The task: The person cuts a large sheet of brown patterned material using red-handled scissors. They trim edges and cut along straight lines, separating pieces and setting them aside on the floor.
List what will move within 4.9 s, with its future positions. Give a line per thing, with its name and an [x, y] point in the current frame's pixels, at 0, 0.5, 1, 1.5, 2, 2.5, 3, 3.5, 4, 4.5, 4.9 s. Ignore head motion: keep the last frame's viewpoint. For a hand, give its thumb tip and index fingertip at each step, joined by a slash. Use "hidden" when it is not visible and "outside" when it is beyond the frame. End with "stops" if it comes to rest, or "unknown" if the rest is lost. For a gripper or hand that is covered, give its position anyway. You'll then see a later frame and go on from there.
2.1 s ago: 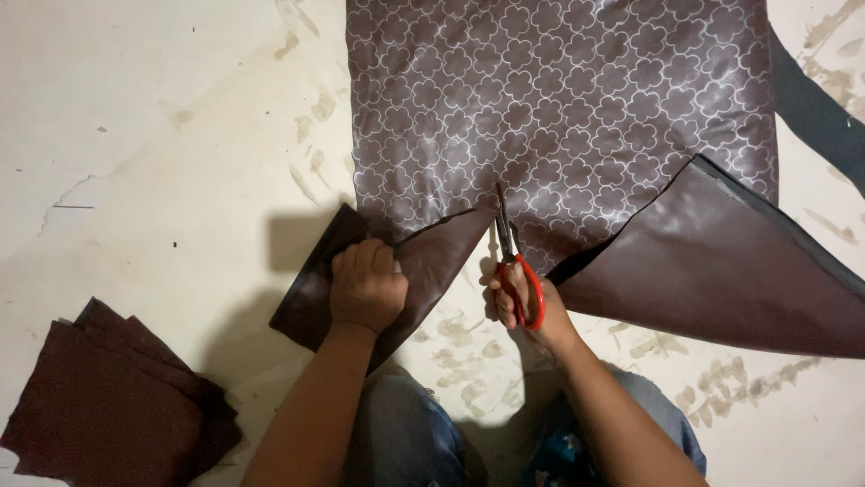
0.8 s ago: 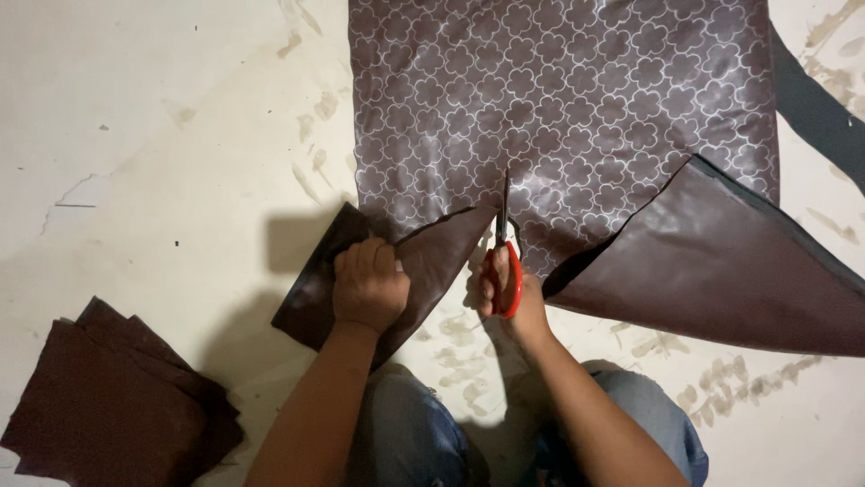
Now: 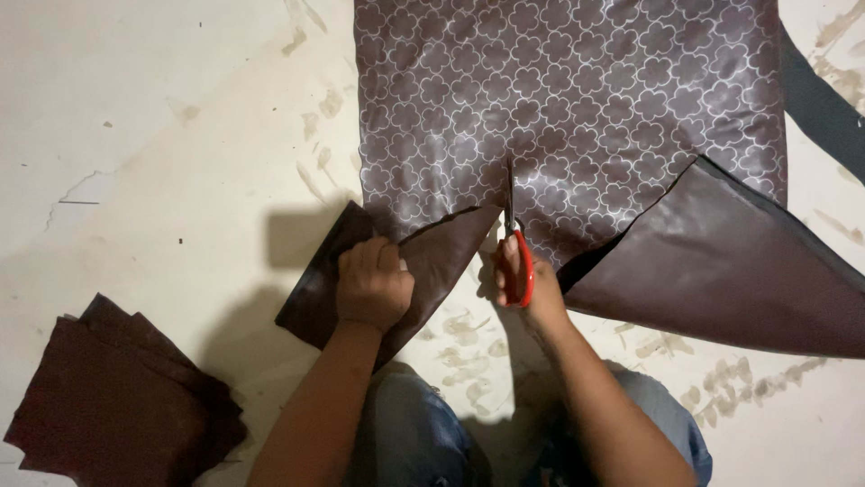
red-handled scissors: [514, 238] [516, 237] [523, 217] [524, 205] [527, 204] [526, 207] [515, 197] [509, 181] [515, 171] stops
right hand: [509, 240]/[496, 266] [510, 241]/[497, 259] [521, 215]/[509, 245] [529, 200]/[506, 228] [535, 199]/[514, 229] [531, 204]/[510, 232] [510, 196]/[496, 222] [510, 178]/[488, 201] [522, 167]/[500, 191] [524, 168]/[511, 194] [524, 168]/[509, 198]

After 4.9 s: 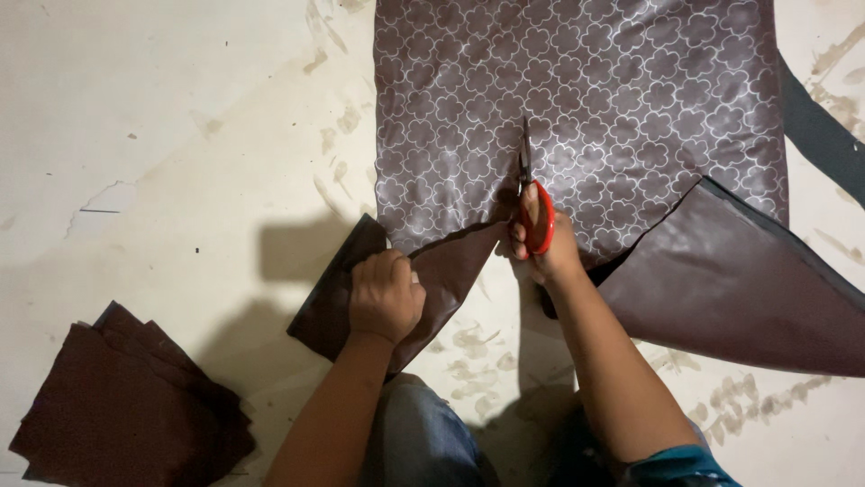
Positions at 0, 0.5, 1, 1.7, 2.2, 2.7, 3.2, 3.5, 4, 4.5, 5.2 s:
red-handled scissors: [530, 189] [525, 189] [521, 191] [522, 178] [523, 179] [525, 157] [532, 147] [531, 148] [531, 140] [528, 123] [532, 159]
large brown patterned sheet: [581, 166] [576, 146] [572, 136] [568, 142] [570, 144] [571, 145] [574, 145] [576, 146] [577, 146] [578, 151] [573, 99]
left hand: [412, 275]/[406, 267] [452, 172]/[429, 163] [469, 178]/[446, 115] [470, 175]/[444, 113] [471, 173]/[445, 111] [469, 175]/[441, 112] [469, 172]/[440, 109] [469, 174]/[439, 110] [471, 174]/[440, 110] [472, 174]/[435, 106] [472, 93]/[454, 41]
right hand: [532, 185]/[517, 213] [513, 180]/[497, 198] [511, 188]/[497, 198] [518, 176]/[502, 200] [514, 180]/[503, 206] [522, 150]/[507, 176] [532, 137]/[516, 168] [530, 138]/[514, 171] [524, 133]/[512, 168] [518, 108]/[512, 152] [497, 163]/[509, 172]

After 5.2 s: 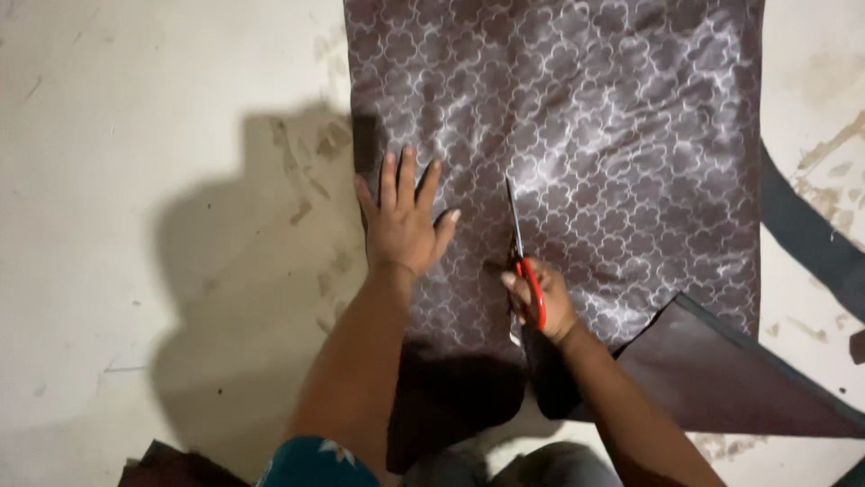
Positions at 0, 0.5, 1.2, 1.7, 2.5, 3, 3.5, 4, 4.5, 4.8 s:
red-handled scissors: [524, 262] [518, 267] [525, 261] [515, 252] [517, 216] [521, 221] [514, 213] [512, 193] stops
large brown patterned sheet: [562, 210] [561, 202] [566, 194] stops
left hand: [462, 202]/[438, 148] [449, 214]/[429, 164] stops
right hand: [491, 268]/[503, 274] [498, 267]/[501, 278] [510, 267]/[508, 279] [498, 253]/[499, 268] [525, 213]/[493, 234] [527, 222]/[503, 239] [504, 216]/[494, 227] [507, 193]/[485, 208] [515, 189]/[498, 212] [513, 192]/[500, 211]

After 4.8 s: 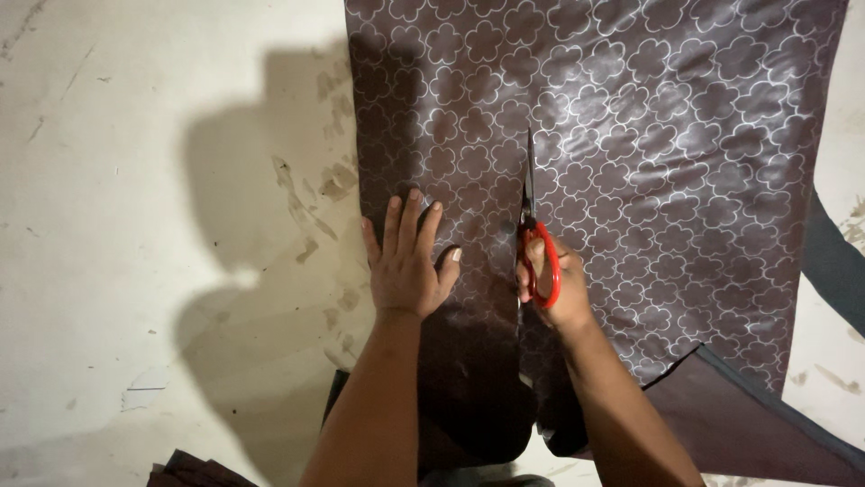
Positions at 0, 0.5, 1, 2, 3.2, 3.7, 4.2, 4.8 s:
red-handled scissors: [532, 227] [525, 224] [521, 202] [538, 194] [534, 152] [537, 152] [540, 145] [543, 161]
large brown patterned sheet: [587, 227] [586, 224] [587, 221] [589, 223] [589, 223] [590, 222] [596, 218] [588, 144]
left hand: [460, 245]/[440, 192] [460, 247]/[440, 194] [461, 245]/[440, 189] [460, 247]/[439, 194] [458, 244]/[439, 191] [459, 247]/[438, 193] [461, 235]/[440, 187] [425, 185]/[355, 153]
right hand: [529, 228]/[515, 243] [514, 228]/[501, 236] [522, 208]/[487, 215] [541, 197]/[514, 215] [532, 161]/[503, 174] [534, 155]/[509, 176] [530, 138]/[509, 164] [525, 154]/[514, 170]

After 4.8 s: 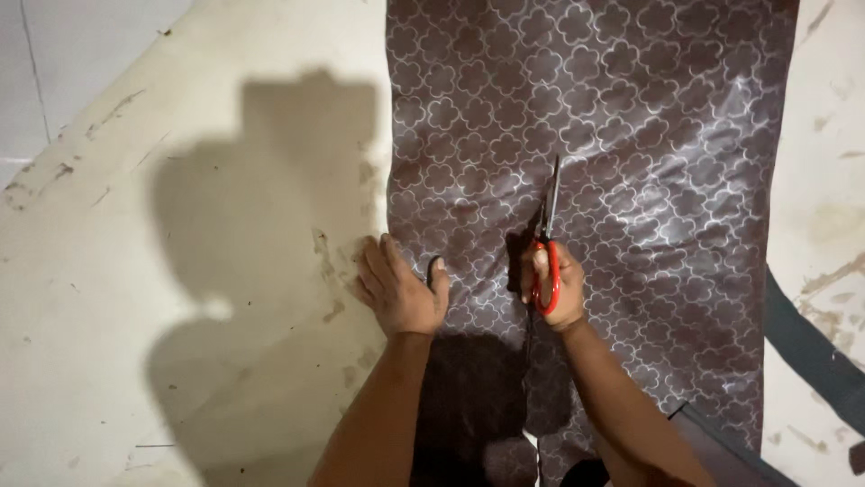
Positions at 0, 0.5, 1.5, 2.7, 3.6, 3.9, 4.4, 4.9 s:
red-handled scissors: [546, 242] [546, 229] [712, 357] [580, 457] outside outside outside outside
large brown patterned sheet: [584, 230] [598, 273] [584, 247] [520, 386] outside outside [474, 479] [459, 432]
left hand: [441, 256]/[381, 225] [458, 263]/[392, 242] [511, 437]/[511, 412] outside outside outside outside/[404, 476] [364, 475]/[331, 466]
right hand: [531, 236]/[520, 247] [543, 206]/[516, 232] [703, 361]/[739, 357] [572, 469]/[573, 429] outside outside outside outside

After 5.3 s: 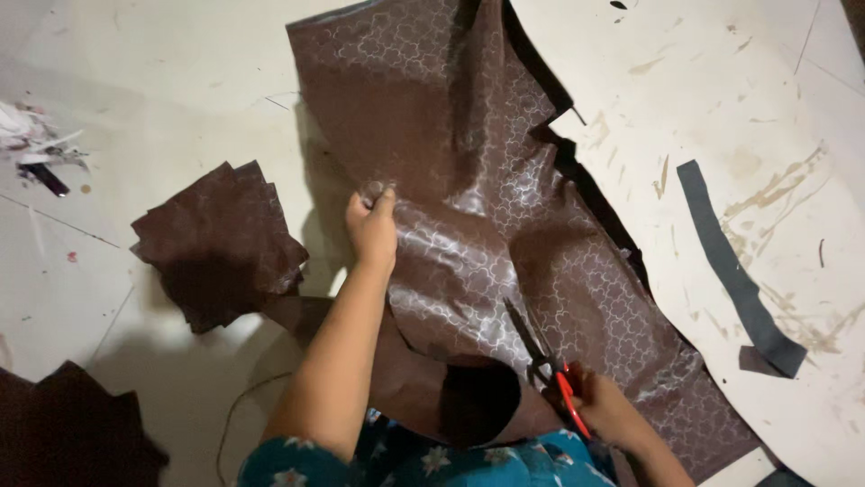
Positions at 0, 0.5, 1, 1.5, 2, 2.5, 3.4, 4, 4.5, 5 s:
red-handled scissors: [549, 371] [541, 360] [532, 362] [485, 292] [458, 275] [443, 261] [445, 262] [439, 252] [434, 239] [429, 231]
large brown patterned sheet: [487, 230] [474, 219] [463, 229] [444, 223] [439, 229] [441, 233] [440, 232] [437, 226] [437, 222] [438, 218]
left hand: [390, 181]/[384, 181] [363, 244]/[309, 216] [461, 303]/[461, 288] [438, 287]/[439, 287] [435, 296]/[436, 298] [433, 298]/[437, 296] [434, 299]/[436, 294] [431, 302]/[428, 298] stops
right hand: [559, 396]/[562, 385] [547, 388]/[549, 365] [541, 381]/[553, 358] [480, 287]/[483, 310] [451, 268]/[447, 288] [442, 257]/[430, 274] [439, 259]/[447, 284] [433, 248]/[434, 265] [422, 232]/[425, 252] [421, 217]/[418, 244]

